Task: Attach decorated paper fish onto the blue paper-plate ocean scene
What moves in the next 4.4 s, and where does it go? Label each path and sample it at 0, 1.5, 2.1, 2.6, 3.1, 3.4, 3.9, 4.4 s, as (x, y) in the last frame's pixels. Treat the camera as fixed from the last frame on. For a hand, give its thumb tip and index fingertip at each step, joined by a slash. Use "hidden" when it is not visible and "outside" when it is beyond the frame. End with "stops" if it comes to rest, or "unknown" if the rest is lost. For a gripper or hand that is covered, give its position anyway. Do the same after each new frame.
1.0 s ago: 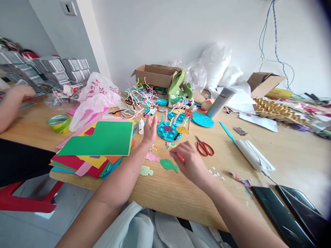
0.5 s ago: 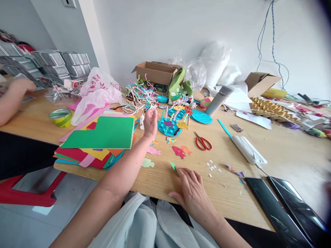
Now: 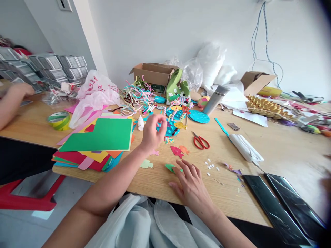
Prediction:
red patterned paper fish: (177, 152) (175, 151) (181, 150) (199, 113) (189, 115) (186, 117) stops
left hand: (166, 124)/(166, 123) (160, 175)/(170, 173) (175, 144)/(173, 148) (182, 110)/(179, 110) (190, 99)/(187, 105) (190, 102)/(188, 109) (188, 101)/(186, 109) (190, 103)/(187, 112)
right hand: (171, 182)/(172, 170) (180, 152)/(178, 155) (185, 146)/(182, 145) (202, 115)/(202, 117) (191, 115)/(191, 118) (189, 118)/(190, 119) stops

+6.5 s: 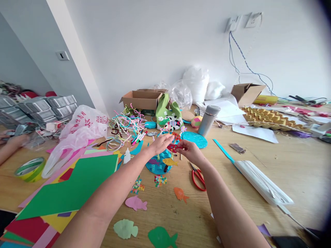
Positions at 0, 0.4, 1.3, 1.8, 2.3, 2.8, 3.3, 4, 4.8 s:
left hand: (175, 136)/(175, 142) (174, 137)/(175, 140) (170, 150)/(174, 136) (169, 149)/(174, 136) (169, 149)/(174, 136) (170, 150)/(173, 135) (170, 151)/(173, 136) (169, 150)/(173, 136) (168, 149)/(172, 137)
right hand: (175, 149)/(177, 149) (175, 148)/(178, 148) (174, 149)/(177, 149) (171, 149)/(174, 149) (171, 148)/(171, 144) (171, 149)/(173, 147) (170, 148)/(173, 147) (169, 148)/(172, 144) (169, 148)/(171, 145)

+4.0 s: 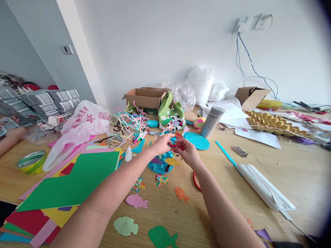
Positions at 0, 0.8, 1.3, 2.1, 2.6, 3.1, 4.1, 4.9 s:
green striped paper fish: (162, 236) (162, 236) (162, 236) (162, 236) (162, 236) (162, 236) outside outside
left hand: (172, 150)/(176, 136) (170, 148)/(175, 137) (170, 148)/(176, 138) (171, 149)/(176, 137) (159, 141)/(159, 127) (112, 220)/(116, 198) outside/(101, 242) outside
right hand: (172, 147)/(175, 144) (172, 148)/(174, 144) (173, 148)/(174, 143) (186, 136)/(181, 140) (228, 132)/(222, 132) (217, 169)/(213, 161) outside outside

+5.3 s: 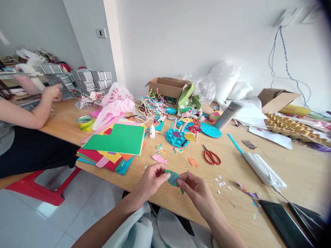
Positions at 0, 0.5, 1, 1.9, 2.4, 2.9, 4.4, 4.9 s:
green striped paper fish: (174, 178) (178, 170) (195, 157) (189, 119) (185, 122) (196, 115) (204, 133) (206, 133)
left hand: (171, 174)/(167, 176) (175, 166)/(172, 167) (169, 145)/(169, 146) (175, 116)/(176, 116) (175, 114)/(177, 117) (174, 113)/(176, 117) unknown
right hand: (176, 179)/(177, 184) (181, 170)/(181, 174) (200, 158)/(198, 160) (192, 119)/(193, 121) (189, 120)/(190, 123) (199, 115)/(199, 118) (204, 136)/(205, 135) (205, 136)/(208, 135)

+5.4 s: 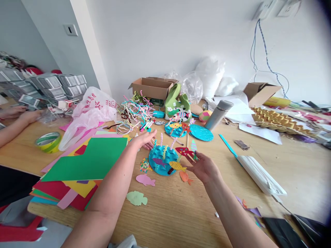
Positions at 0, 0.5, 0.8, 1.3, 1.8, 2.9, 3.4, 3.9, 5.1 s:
green striped paper fish: (194, 149) (186, 134) (184, 132) (186, 131) (179, 139) stops
left hand: (157, 130)/(157, 139) (169, 122)/(170, 121) (168, 127)/(174, 118) (178, 126)/(181, 122) (174, 130)/(179, 120) (172, 136)/(183, 127) (174, 140)/(184, 126) stops
right hand: (194, 154)/(196, 153) (192, 134)/(191, 135) (192, 137)/(186, 135) (189, 133)/(188, 133) (183, 139)/(183, 140) (180, 140)/(180, 141) stops

